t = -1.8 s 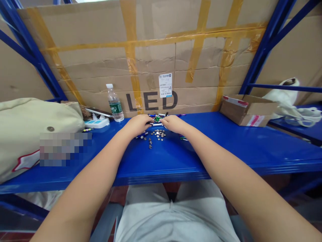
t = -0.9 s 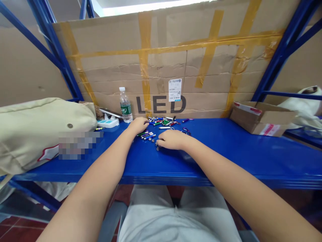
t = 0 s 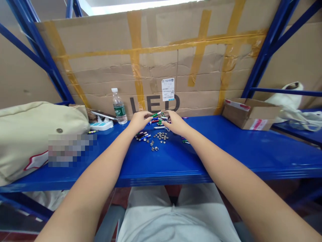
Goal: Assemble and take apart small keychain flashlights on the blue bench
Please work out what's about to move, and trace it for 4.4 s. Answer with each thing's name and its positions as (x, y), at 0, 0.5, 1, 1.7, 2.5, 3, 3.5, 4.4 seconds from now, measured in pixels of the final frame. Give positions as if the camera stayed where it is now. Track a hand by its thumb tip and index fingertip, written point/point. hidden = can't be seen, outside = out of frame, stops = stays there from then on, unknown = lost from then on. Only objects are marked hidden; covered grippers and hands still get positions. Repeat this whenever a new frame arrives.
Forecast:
green keychain flashlight: (155, 116) (161, 120) (161, 121) (163, 123) (161, 119) (163, 118) (158, 122) (160, 121)
left hand: (152, 118)/(154, 116) (161, 123)/(161, 120) (160, 125)/(163, 124) (160, 120)/(164, 119) (158, 116)/(161, 118) (163, 119)/(164, 120) (161, 123)/(162, 122) (166, 122)/(160, 128)
right hand: (163, 122)/(163, 113) (163, 123)/(164, 127) (162, 119)/(164, 122) (162, 118)/(162, 124) (164, 122)/(165, 126) (166, 113)/(165, 120) (173, 120)/(181, 124) (161, 115)/(162, 125)

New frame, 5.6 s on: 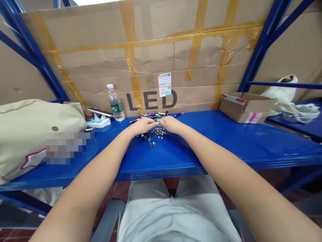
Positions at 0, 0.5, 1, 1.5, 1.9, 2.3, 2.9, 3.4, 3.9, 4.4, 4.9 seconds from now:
green keychain flashlight: (155, 123) (144, 120) hidden hidden hidden hidden hidden hidden hidden hidden hidden
red keychain flashlight: hidden hidden hidden (134, 120) (152, 111) (153, 115) (155, 114) (158, 114) (157, 118) (155, 119) (159, 115)
left hand: (160, 124)/(154, 130) (147, 122)/(147, 121) (138, 121)/(139, 122) (133, 122)/(135, 122) (147, 109)/(147, 107) (156, 118)/(157, 114) (153, 114)/(156, 113) (157, 116)/(159, 116) (160, 119)/(161, 118) (160, 119)/(161, 117) (161, 118)/(161, 120)
right hand: (158, 120)/(161, 127) (157, 124)/(162, 131) (149, 137)/(156, 140) (152, 125)/(161, 133) (156, 116)/(154, 109) (156, 118)/(155, 116) (158, 115)/(158, 121) (160, 114)/(160, 117) unknown

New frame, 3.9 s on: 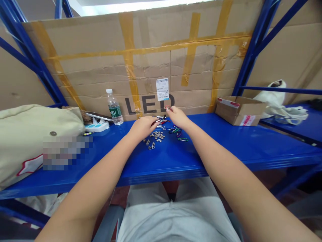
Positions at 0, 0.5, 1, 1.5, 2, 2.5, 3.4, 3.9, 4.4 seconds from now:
red keychain flashlight: (155, 122) (153, 123) (157, 119) (154, 120) (151, 127) hidden hidden hidden hidden
left hand: (158, 123)/(159, 122) (158, 123)/(160, 121) (159, 122)/(159, 124) (156, 117)/(155, 124) (152, 130)/(154, 128) (136, 127)/(137, 127) (137, 127)/(138, 127) (142, 126)/(142, 125) (149, 120)/(149, 121)

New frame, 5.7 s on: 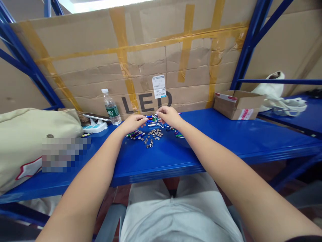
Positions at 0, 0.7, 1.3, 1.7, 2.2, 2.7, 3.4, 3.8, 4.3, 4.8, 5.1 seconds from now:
blue keychain flashlight: (148, 119) (149, 116) (149, 116) (153, 115) (151, 116) (153, 119) (156, 117) (148, 119) (147, 119) (144, 127) hidden
left hand: (149, 119)/(148, 123) (145, 111)/(146, 115) (147, 113)/(146, 118) (151, 117)/(151, 117) (149, 119)/(148, 121) (155, 122)/(157, 121) (153, 117)/(152, 119) (149, 114)/(145, 125) (150, 113)/(148, 125) (149, 130)/(149, 131) (143, 125)/(143, 123)
right hand: (156, 113)/(157, 115) (152, 120)/(157, 122) (155, 115)/(159, 121) (160, 111)/(162, 115) (159, 111)/(162, 116) (164, 109)/(166, 115) (158, 110)/(159, 122) (155, 110)/(157, 117) (155, 110)/(156, 118) (155, 122)/(160, 128) (154, 122)/(160, 129)

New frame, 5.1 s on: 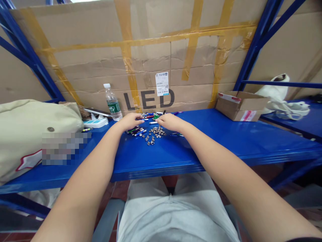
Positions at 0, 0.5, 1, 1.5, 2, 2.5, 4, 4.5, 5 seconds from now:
left hand: (144, 122)/(144, 120) (132, 123)/(136, 123) (148, 121)/(148, 119) (152, 116)/(153, 115) (158, 122)/(160, 119) (156, 120)/(157, 118) (154, 117)/(156, 116) (155, 118)/(157, 117) (157, 118)/(158, 118)
right hand: (156, 120)/(161, 127) (150, 134)/(160, 139) (162, 116)/(166, 122) (160, 120)/(160, 119) (157, 123)/(162, 126) (159, 121)/(164, 124) (159, 109)/(160, 118) (159, 110)/(163, 119) (163, 106)/(164, 115)

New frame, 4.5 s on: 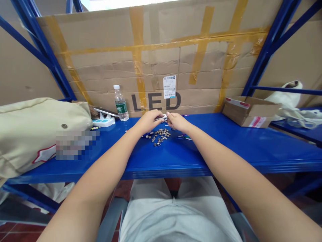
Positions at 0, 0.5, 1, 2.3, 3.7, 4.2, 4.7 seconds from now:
silver keychain flashlight: (164, 117) (165, 118) (165, 119) (163, 127) hidden hidden hidden
left hand: (163, 120)/(164, 119) (165, 120)/(165, 119) (165, 120)/(166, 119) (163, 129)/(162, 132) (147, 121)/(146, 121) (155, 119)/(153, 120) (159, 114)/(156, 114)
right hand: (167, 112)/(170, 121) (171, 108)/(172, 118) (171, 116)/(173, 121) (163, 124)/(165, 131) (159, 141)/(167, 139) (167, 145)/(169, 144) (165, 117)/(166, 111)

